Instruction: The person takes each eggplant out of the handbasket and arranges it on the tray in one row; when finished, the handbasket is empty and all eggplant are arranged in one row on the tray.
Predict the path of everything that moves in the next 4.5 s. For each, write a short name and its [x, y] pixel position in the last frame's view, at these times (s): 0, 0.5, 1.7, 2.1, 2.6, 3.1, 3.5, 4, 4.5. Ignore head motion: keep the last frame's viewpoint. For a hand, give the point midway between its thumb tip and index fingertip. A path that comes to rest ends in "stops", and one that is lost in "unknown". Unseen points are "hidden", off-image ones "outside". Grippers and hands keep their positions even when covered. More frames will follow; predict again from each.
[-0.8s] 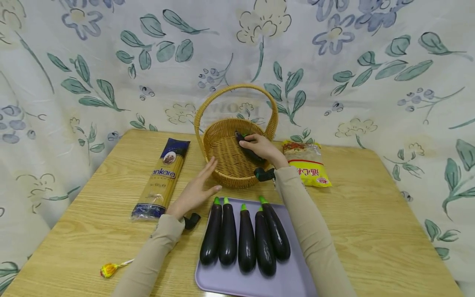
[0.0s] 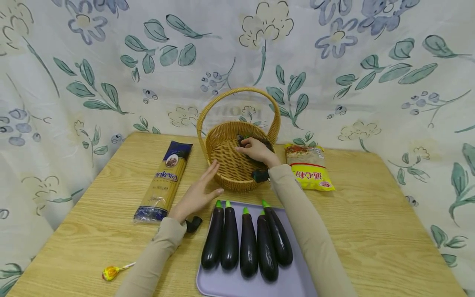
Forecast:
long purple eggplant with pale stem: [251, 153] [249, 154] [239, 155] [240, 150] [244, 149] [251, 147] [254, 149] [258, 153] [263, 158]
right hand: [234, 145] [232, 146] [229, 147] [232, 141] [235, 139] [244, 138] [247, 139] [251, 143] [257, 148]

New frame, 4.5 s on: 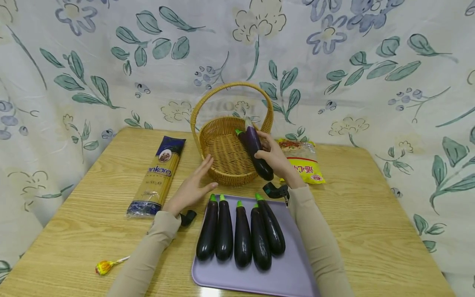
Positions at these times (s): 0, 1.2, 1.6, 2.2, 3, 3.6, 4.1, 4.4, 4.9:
long purple eggplant with pale stem: [257, 152] [275, 172] [277, 181] [282, 189] [286, 203] [291, 214] [289, 217] [288, 220] [287, 226]
right hand: [251, 143] [268, 162] [271, 170] [274, 175] [278, 188] [283, 197] [279, 205] [280, 205] [281, 209]

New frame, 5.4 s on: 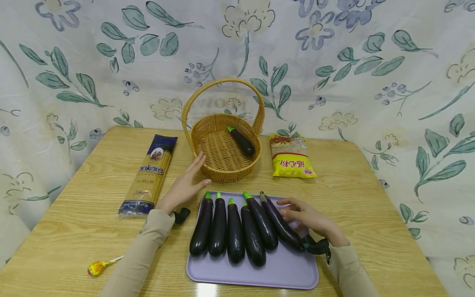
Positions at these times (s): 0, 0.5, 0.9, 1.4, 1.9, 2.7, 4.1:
right hand: [274, 208] [274, 207] [275, 193] [268, 171] [255, 149] [247, 139] [235, 130]

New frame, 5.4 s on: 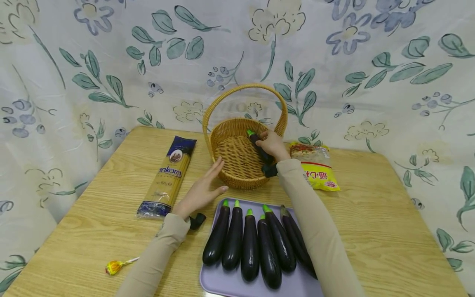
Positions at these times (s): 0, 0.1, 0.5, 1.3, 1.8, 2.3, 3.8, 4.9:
dark eggplant with green stem: [260, 147] [260, 147] [260, 147] [256, 148] [253, 147] [255, 140] [264, 144] [274, 150]
right hand: [253, 138] [253, 138] [253, 139] [252, 148] [248, 147] [249, 142] [260, 144] [270, 148]

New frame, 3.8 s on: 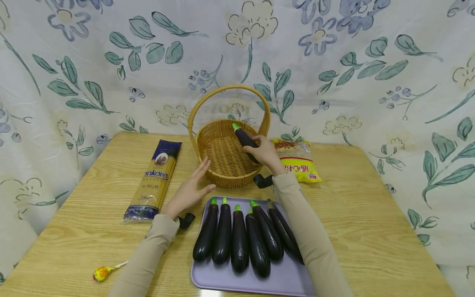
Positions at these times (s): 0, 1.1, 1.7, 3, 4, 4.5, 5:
dark eggplant with green stem: [247, 143] [256, 147] [260, 151] [269, 166] [284, 186] [288, 195] [292, 203]
right hand: [243, 143] [252, 146] [255, 149] [265, 163] [281, 183] [283, 192] [287, 200]

